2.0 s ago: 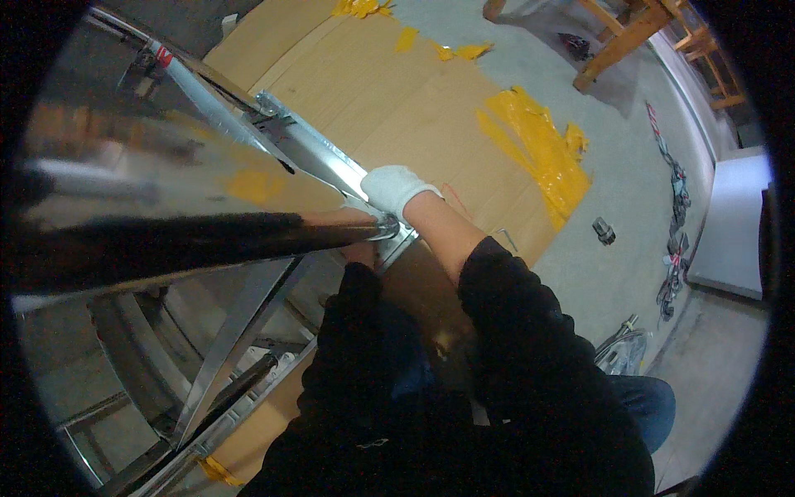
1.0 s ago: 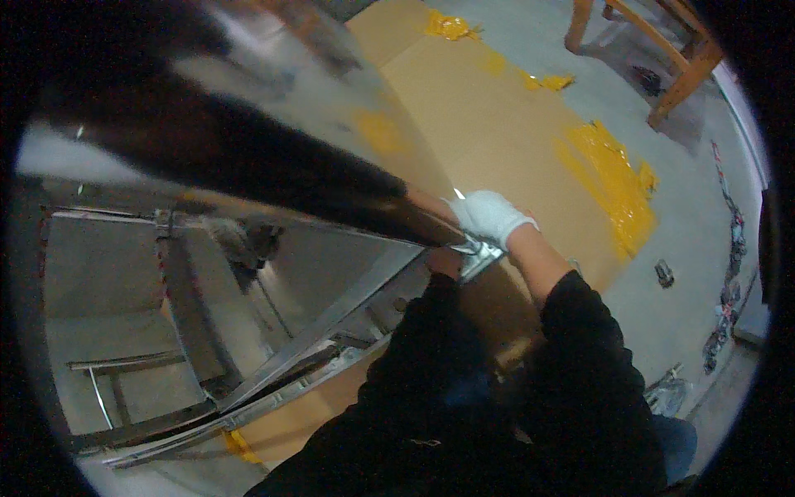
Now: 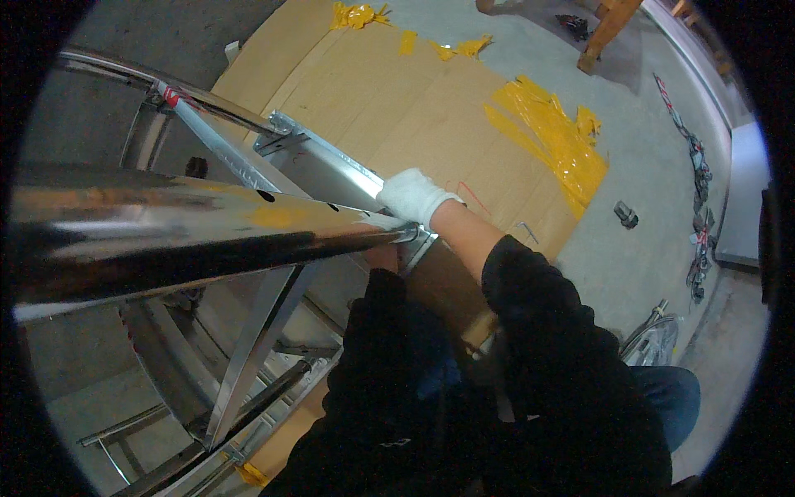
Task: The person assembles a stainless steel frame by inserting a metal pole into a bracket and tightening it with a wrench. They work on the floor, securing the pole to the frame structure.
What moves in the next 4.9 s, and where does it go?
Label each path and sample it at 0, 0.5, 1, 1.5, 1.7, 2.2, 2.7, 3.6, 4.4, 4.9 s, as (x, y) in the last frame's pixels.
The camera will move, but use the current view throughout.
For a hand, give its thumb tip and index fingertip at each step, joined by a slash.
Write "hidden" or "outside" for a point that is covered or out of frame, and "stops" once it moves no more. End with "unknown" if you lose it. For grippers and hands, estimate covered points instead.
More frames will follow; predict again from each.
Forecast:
left hand: (392, 225)/(386, 219) (382, 226)/(375, 218) (385, 233)/(375, 222) (392, 223)/(383, 218) (391, 225)/(383, 223) (394, 228)/(390, 233) (394, 225)/(396, 233) (414, 218)/(411, 223) (403, 232)/(398, 235) (387, 232)/(389, 244)
right hand: (390, 205)/(391, 201) (383, 210)/(383, 204) (380, 208)/(383, 204) (392, 199)/(397, 192) (386, 198)/(394, 195) (379, 194)/(390, 197) (396, 181)/(407, 182) (417, 178)/(424, 177) (405, 187)/(409, 185) (386, 201)/(389, 195)

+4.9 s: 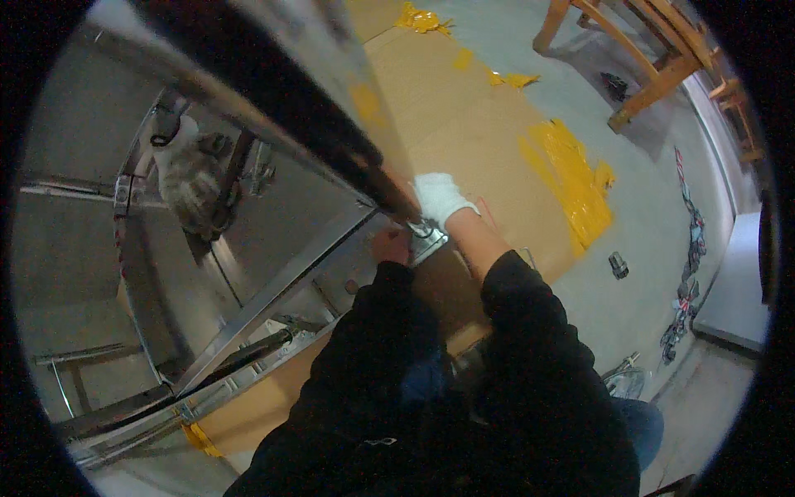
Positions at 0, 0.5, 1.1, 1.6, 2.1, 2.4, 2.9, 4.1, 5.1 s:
left hand: (405, 227)/(402, 239) (405, 233)/(400, 240) (394, 229)/(392, 232) (379, 257)/(383, 252) (392, 258)/(393, 252) (401, 254)/(398, 247) (397, 253)/(396, 254) (398, 247)/(389, 245) (383, 257)/(380, 246)
right hand: (415, 198)/(418, 194) (413, 200)/(414, 196) (407, 199)/(415, 196) (408, 269)/(411, 254) (402, 274)/(408, 262) (415, 254)/(418, 248) (409, 257)/(409, 253) (409, 251)/(412, 252) (388, 248)/(395, 248)

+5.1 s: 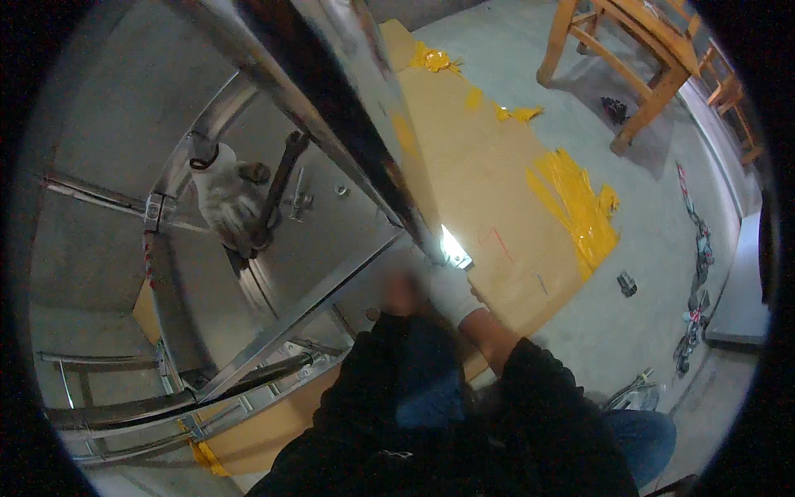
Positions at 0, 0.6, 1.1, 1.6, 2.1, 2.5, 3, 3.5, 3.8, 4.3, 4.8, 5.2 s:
left hand: (414, 284)/(411, 274) (433, 283)/(430, 278) (423, 282)/(420, 277) (432, 279)/(435, 276) (425, 282)/(423, 277) (437, 280)/(433, 278) (435, 278)/(435, 279) (436, 280)/(434, 280) (439, 279)/(438, 282) (439, 277)/(439, 276) stops
right hand: (420, 273)/(427, 273) (433, 263)/(442, 272) (434, 271)/(441, 279) (434, 279)/(445, 277) (432, 276)/(439, 274) (441, 266)/(448, 270) (445, 274)/(447, 277) (441, 273)/(444, 274) (447, 274)/(448, 273) stops

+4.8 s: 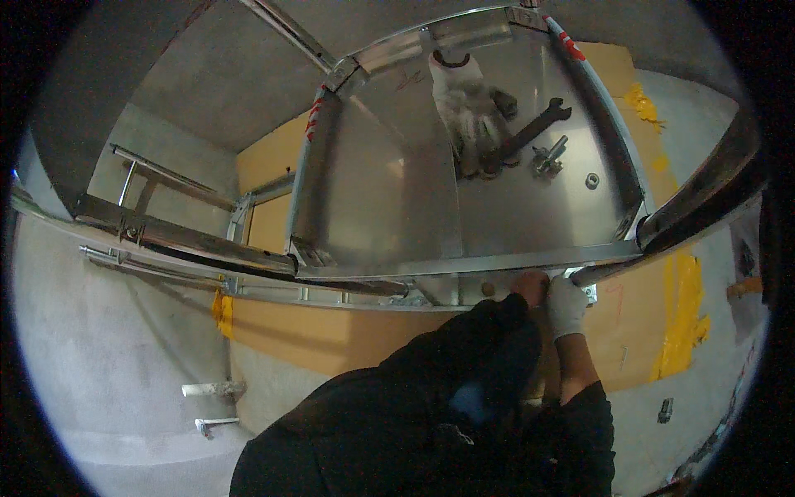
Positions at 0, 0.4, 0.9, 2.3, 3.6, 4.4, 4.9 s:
stainless steel cart frame: (462, 263) (462, 263) (462, 263) (462, 263) (462, 263) (459, 231) (515, 188)
left hand: (543, 288)/(543, 287) (547, 286)/(546, 285) (544, 291)/(543, 287) (536, 289)/(535, 282) (529, 276)/(526, 272) (528, 270)/(509, 260) (556, 257)/(540, 249)
right hand: (558, 290)/(560, 292) (559, 290)/(560, 292) (553, 290)/(555, 290) (553, 282)/(551, 285) (566, 294)/(572, 294) (574, 264)/(586, 249) (614, 242)/(624, 225)

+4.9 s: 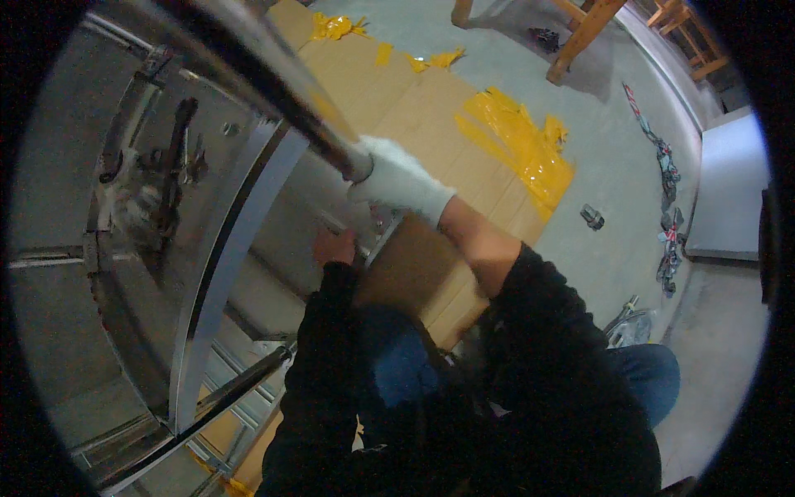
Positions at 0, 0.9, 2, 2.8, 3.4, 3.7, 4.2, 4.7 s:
stainless steel cart frame: (217, 267) (253, 230) (281, 194) stops
small hex key: (494, 231) (494, 231) (494, 231) (494, 231) (494, 231) (494, 231) (494, 231) (533, 194)
steel bolts with fittings: (194, 162) (194, 162) (194, 162) hidden hidden (489, 123) (437, 142) (431, 167)
left hand: (355, 229)/(339, 235) (382, 198)/(375, 199) (339, 68)/(331, 36) (272, 77)/(257, 75) (356, 51)/(347, 51) (486, 95)/(489, 102) (440, 114)/(442, 120) (436, 129)/(440, 133)
right hand: (356, 189)/(355, 163) (467, 154)/(464, 133) (503, 242)/(507, 234) (496, 195)/(488, 191) (509, 158)/(488, 134) (529, 141)/(499, 76) (511, 176)/(516, 165) (491, 218)/(492, 219)

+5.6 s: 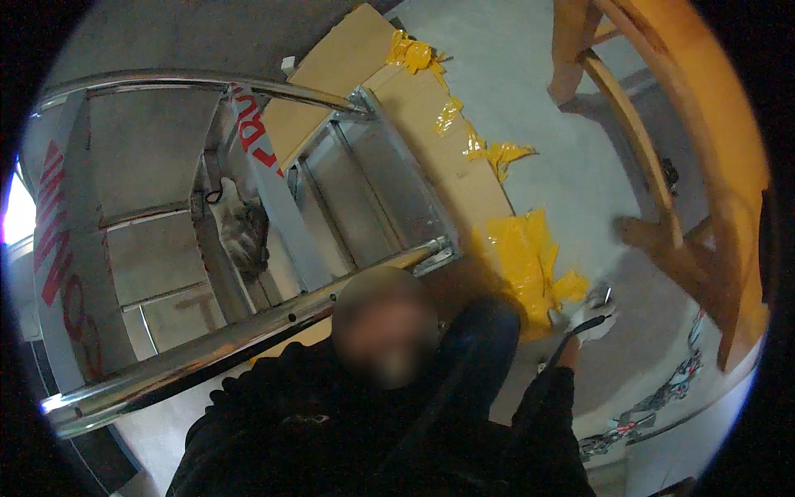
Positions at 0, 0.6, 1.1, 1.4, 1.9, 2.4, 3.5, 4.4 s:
small hex key: (606, 297) (612, 297) (519, 234) (512, 215) hidden hidden hidden hidden
steel bolts with fittings: hidden hidden hidden hidden hidden hidden (395, 275) (350, 274)
left hand: (413, 320)/(411, 319) (413, 328)/(415, 333) (427, 302)/(428, 306) (428, 282)/(431, 291) (431, 273)/(433, 279) (405, 284)/(407, 289) (367, 301)/(365, 303) (348, 334)/(352, 332)
right hand: (602, 301)/(610, 305) (608, 298)/(615, 296) (535, 247)/(531, 238) (518, 230)/(513, 231) (438, 292)/(444, 258) (421, 303)/(425, 272) (402, 291)/(401, 272) (363, 284)/(361, 263)

